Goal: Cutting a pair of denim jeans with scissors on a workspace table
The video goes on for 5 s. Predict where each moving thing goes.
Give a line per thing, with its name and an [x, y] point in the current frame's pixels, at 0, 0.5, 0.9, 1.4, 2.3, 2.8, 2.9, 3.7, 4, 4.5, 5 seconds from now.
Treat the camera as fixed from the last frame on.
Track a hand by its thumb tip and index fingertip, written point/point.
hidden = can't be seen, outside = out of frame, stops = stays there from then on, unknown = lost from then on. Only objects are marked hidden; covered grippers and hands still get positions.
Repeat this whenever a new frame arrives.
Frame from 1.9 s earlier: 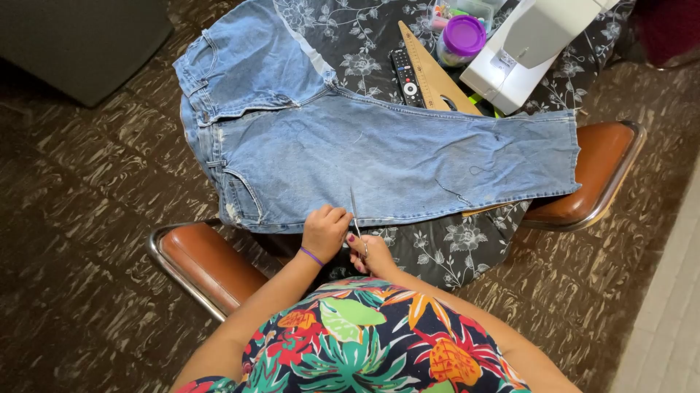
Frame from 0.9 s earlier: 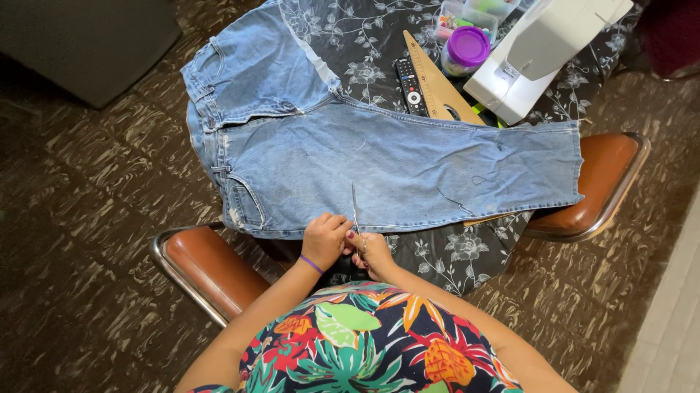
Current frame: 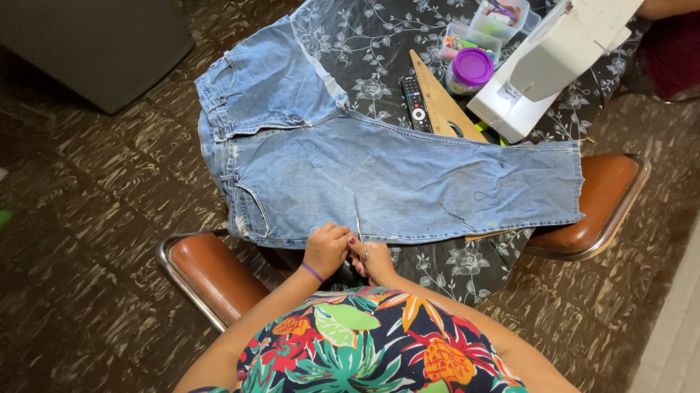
metal scissors: [359, 234] [360, 229] [358, 225] [359, 218] [358, 211] [357, 206] [356, 202] [356, 193] stops
left hand: [350, 239]/[353, 237] [349, 241]/[347, 243] [349, 243]/[343, 246] [346, 242]/[341, 248] [345, 246]/[339, 253] [344, 247]/[339, 254] [344, 247]/[339, 254] [346, 248]/[340, 255] [348, 251]/[340, 256] [349, 252]/[346, 254] [345, 258]/[348, 254]
right hand: [348, 235]/[352, 259] [348, 228]/[352, 247] [349, 222]/[351, 244] [348, 213]/[352, 240] [347, 209]/[352, 231] [344, 207]/[352, 227] [345, 202]/[351, 223] [347, 194]/[351, 214] [342, 201]/[352, 218] [341, 192]/[347, 210] [343, 194]/[348, 215]

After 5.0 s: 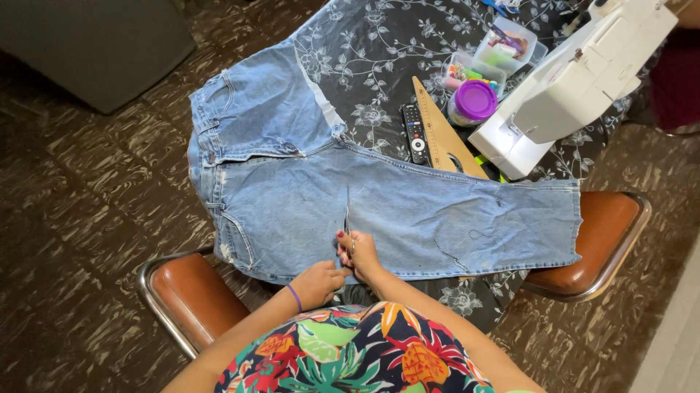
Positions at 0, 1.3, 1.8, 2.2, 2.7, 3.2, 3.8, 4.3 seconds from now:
metal scissors: [348, 224] [350, 204] [349, 199] [352, 195] [352, 189] [355, 180] stops
right hand: [336, 227]/[341, 248] [339, 206]/[342, 224] [337, 202]/[342, 222] [339, 198]/[346, 215] [340, 191]/[347, 207] [349, 179]/[347, 200] [340, 184]/[347, 200] [345, 179]/[349, 195]

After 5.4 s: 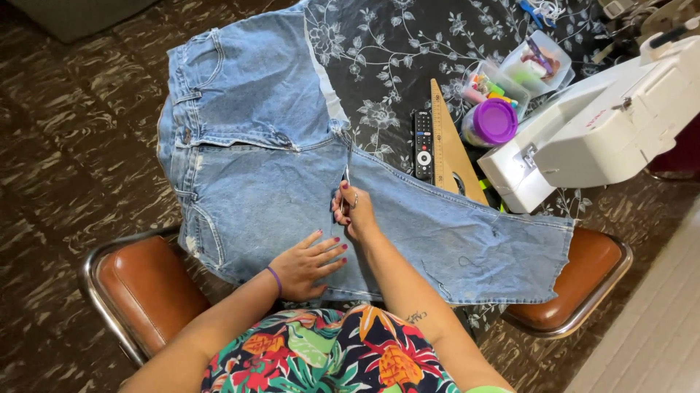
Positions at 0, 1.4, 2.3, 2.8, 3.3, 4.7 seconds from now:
metal scissors: [348, 178] [348, 174] [371, 262] [355, 316] [340, 332] [321, 318]
left hand: [326, 285]/[346, 261] [326, 284]/[346, 260] [326, 289]/[329, 261] [312, 289]/[332, 269] [305, 295]/[310, 283] [310, 291]/[313, 291]
right hand: [342, 177]/[337, 198] [335, 176]/[339, 194] [358, 282]/[367, 288] [344, 352]/[351, 346] [332, 357]/[343, 366] [308, 317]/[305, 344]

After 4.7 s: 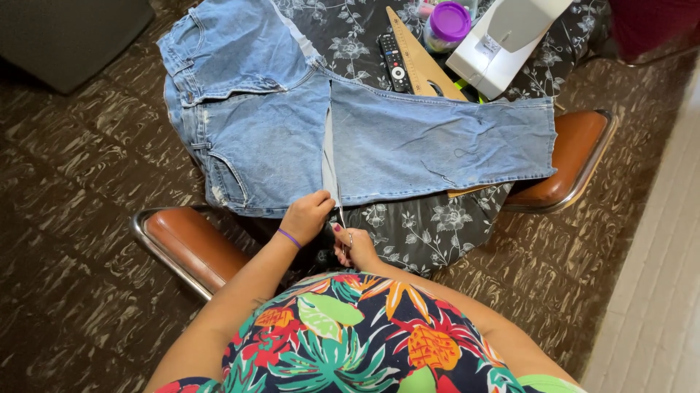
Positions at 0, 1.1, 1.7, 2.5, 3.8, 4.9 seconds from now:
metal scissors: [343, 222] [340, 213] [340, 216] [339, 198] [338, 190] [337, 178]
left hand: [328, 204]/[331, 205] [325, 205]/[331, 203] [326, 205]/[331, 202] [325, 203]/[331, 197] [316, 209]/[316, 206] [312, 207]/[312, 205]
right hand: [332, 221]/[336, 249] [330, 211]/[333, 234] [325, 217]/[336, 239] [331, 198]/[334, 224] [325, 193]/[334, 211] [324, 182]/[333, 199]

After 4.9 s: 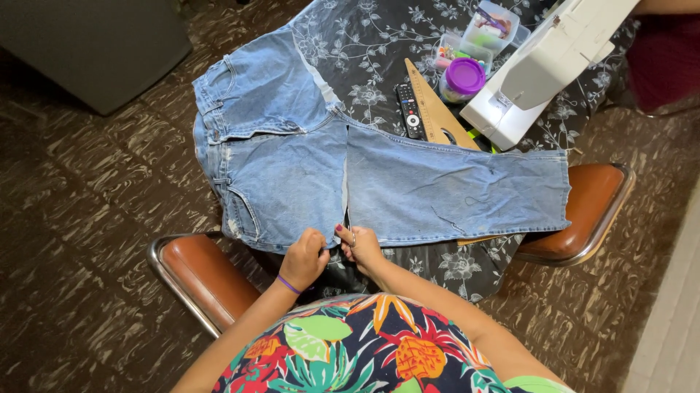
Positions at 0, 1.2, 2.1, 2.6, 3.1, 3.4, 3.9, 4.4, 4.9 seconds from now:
metal scissors: [348, 219] [350, 196] [351, 181] [351, 183] [352, 175] [352, 168] [350, 169] [350, 151] [348, 155]
right hand: [335, 223]/[343, 240] [342, 193]/[343, 211] [342, 182]/[344, 200] [341, 183]/[348, 199] [342, 176]/[343, 189] [344, 166]/[346, 184] [337, 173]/[342, 184] [341, 153]/[345, 170] [337, 157]/[341, 169]

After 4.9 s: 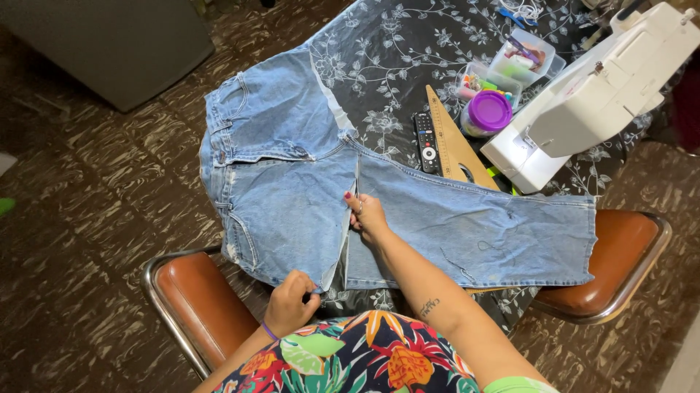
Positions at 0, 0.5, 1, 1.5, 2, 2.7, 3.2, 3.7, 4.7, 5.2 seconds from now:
metal scissors: [357, 189] [358, 171] [356, 185] [359, 198] [361, 190] [359, 192] [360, 190] [361, 194] [368, 213] [368, 213]
left hand: [312, 291]/[309, 291] [310, 293]/[309, 291] [329, 275]/[317, 272] [349, 167]/[348, 156] [353, 176]/[346, 177] [355, 173]/[352, 173] [353, 178]/[353, 180] [355, 184]/[352, 188] [349, 168]/[347, 168] [354, 183]/[345, 176]
right hand: [345, 191]/[349, 203] [348, 171]/[353, 188] [339, 191]/[347, 201] [341, 218]/[349, 224] [346, 211]/[350, 210] [343, 212]/[350, 213] [344, 209]/[351, 211] [347, 214]/[350, 208] [373, 232]/[359, 237] [374, 230]/[361, 241]

